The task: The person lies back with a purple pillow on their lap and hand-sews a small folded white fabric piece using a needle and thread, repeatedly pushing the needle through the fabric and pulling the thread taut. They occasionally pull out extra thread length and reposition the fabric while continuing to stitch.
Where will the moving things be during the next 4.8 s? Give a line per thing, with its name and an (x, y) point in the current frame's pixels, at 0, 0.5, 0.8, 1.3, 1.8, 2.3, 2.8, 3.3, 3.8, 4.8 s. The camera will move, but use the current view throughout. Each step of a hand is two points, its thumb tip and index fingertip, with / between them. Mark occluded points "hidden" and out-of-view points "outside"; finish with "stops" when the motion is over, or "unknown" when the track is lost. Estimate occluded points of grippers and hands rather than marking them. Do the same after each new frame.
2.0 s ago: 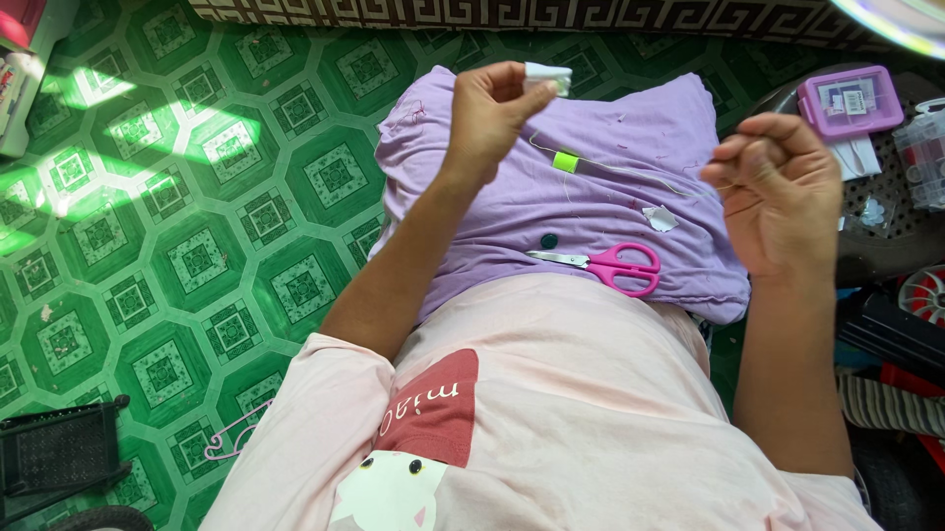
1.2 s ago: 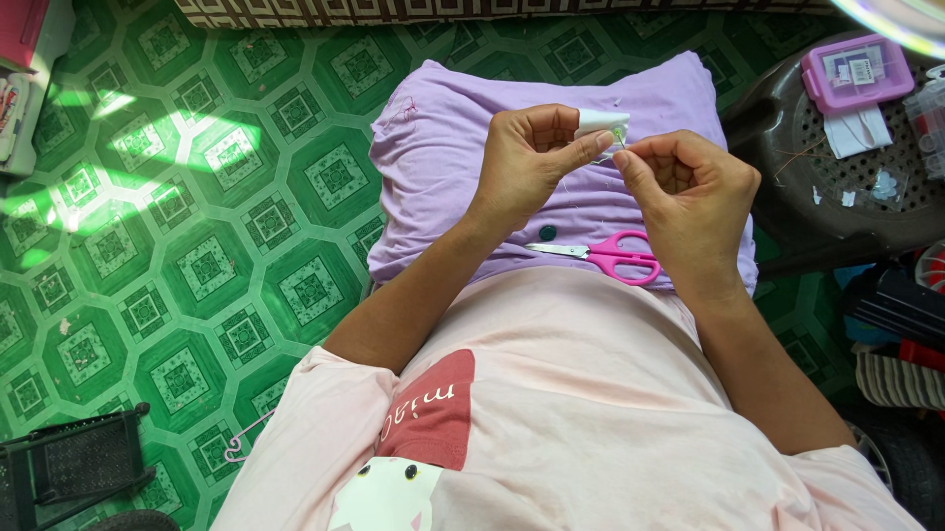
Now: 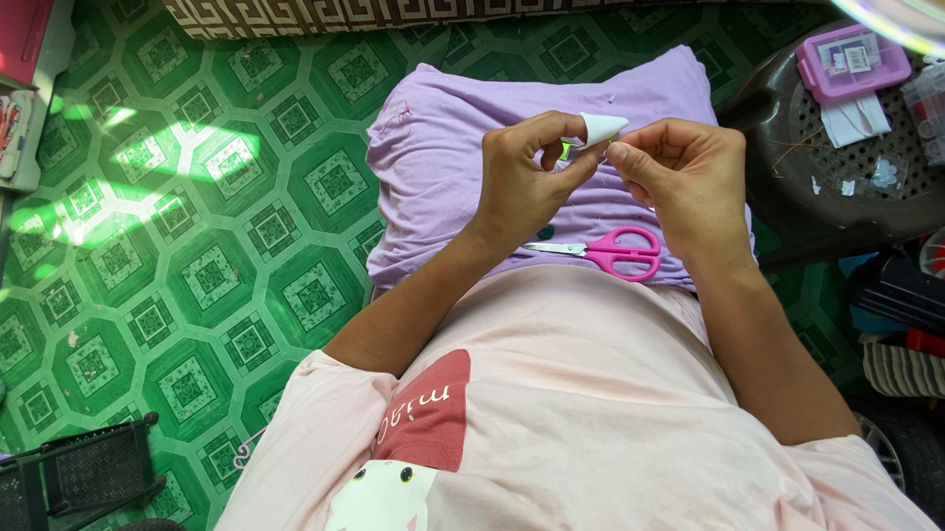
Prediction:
small folded white fabric piece with button: (602, 128) (597, 132) (596, 133) (592, 133) (594, 143) (572, 132) (556, 125) (523, 103) (553, 117) (540, 110)
sewing needle with green thread: (611, 145) (610, 146) (608, 144) (612, 151) (617, 139) (711, 93) (892, 79) (863, 134) (586, 148) (750, 121)
left hand: (598, 150)/(594, 133) (597, 150)/(588, 141) (593, 151)/(588, 138) (590, 145)/(595, 142) (586, 149)/(591, 156) (564, 135)/(567, 140) (551, 130)/(555, 136) (520, 110)/(524, 119) (543, 123)/(551, 130) (531, 117)/(541, 123)
right hand: (612, 147)/(614, 147) (620, 142)/(671, 103) (613, 137)/(654, 114) (609, 153)/(609, 133) (600, 157)/(608, 149) (722, 115)/(725, 119) (906, 93)/(895, 109) (935, 108)/(922, 117) (594, 158)/(593, 135) (775, 115)/(770, 138)

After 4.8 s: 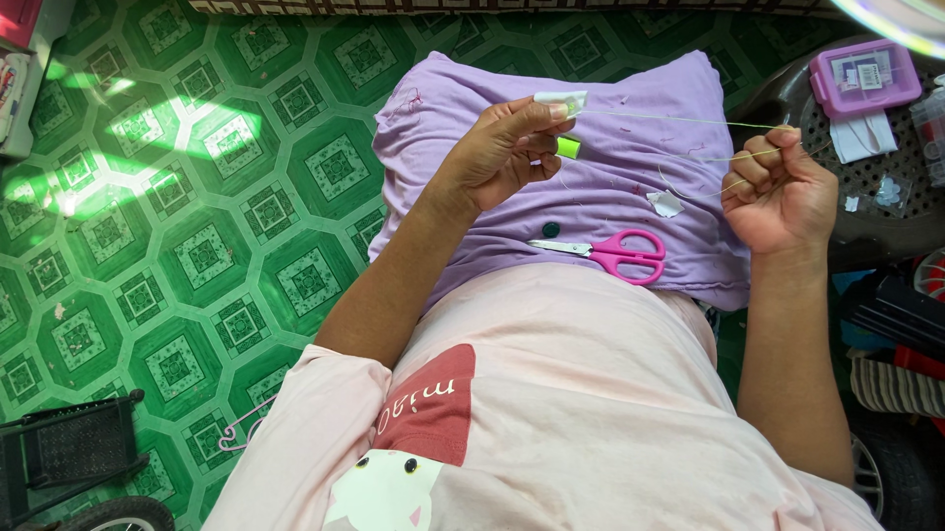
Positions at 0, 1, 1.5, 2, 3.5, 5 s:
small folded white fabric piece with button: (563, 103) (573, 108) (595, 123) (602, 134) (622, 145) (610, 157)
sewing needle with green thread: (769, 128) (743, 137) (630, 140) (626, 145) (639, 164) (611, 186)
left hand: (554, 110)/(562, 117) (571, 120)/(567, 118) (592, 134)/(579, 141) (599, 145)/(596, 144) (617, 168)/(615, 157) (610, 175)/(606, 176)
right hand: (794, 124)/(789, 147) (758, 141)/(754, 143) (638, 146)/(632, 133) (643, 147)/(634, 169) (659, 149)/(642, 153) (620, 169)/(623, 165)

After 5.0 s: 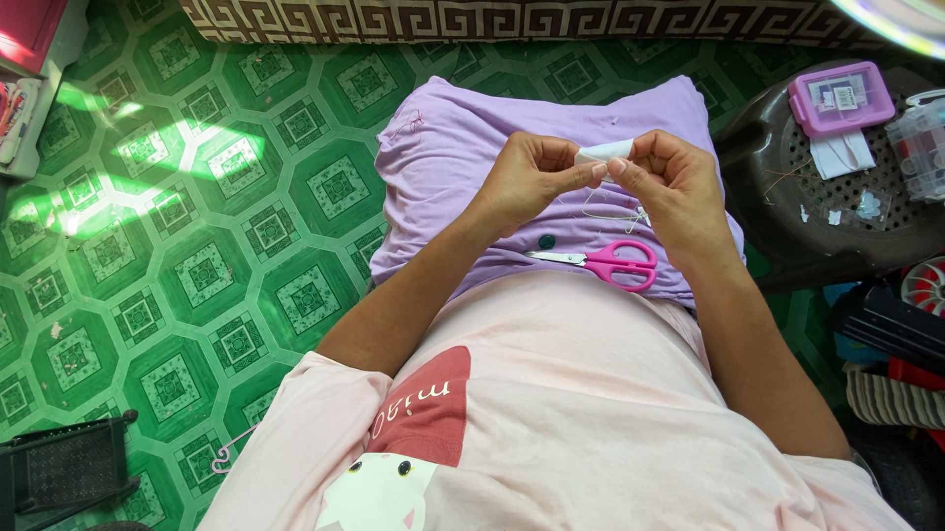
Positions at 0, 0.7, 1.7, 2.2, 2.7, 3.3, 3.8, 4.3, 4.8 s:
small folded white fabric piece with button: (604, 153) (567, 158) (592, 147) (597, 146) (599, 150) stops
sewing needle with green thread: (605, 180) (597, 178) (612, 157) (614, 157) (615, 159) (617, 165) stops
left hand: (604, 170)/(601, 173) (566, 164)/(566, 169) (583, 152)/(591, 160) (588, 151)/(594, 161) (590, 151)/(594, 168) (594, 158)/(596, 172) stops
right hand: (613, 164)/(616, 161) (610, 181)/(594, 167) (613, 162)/(621, 158) stops

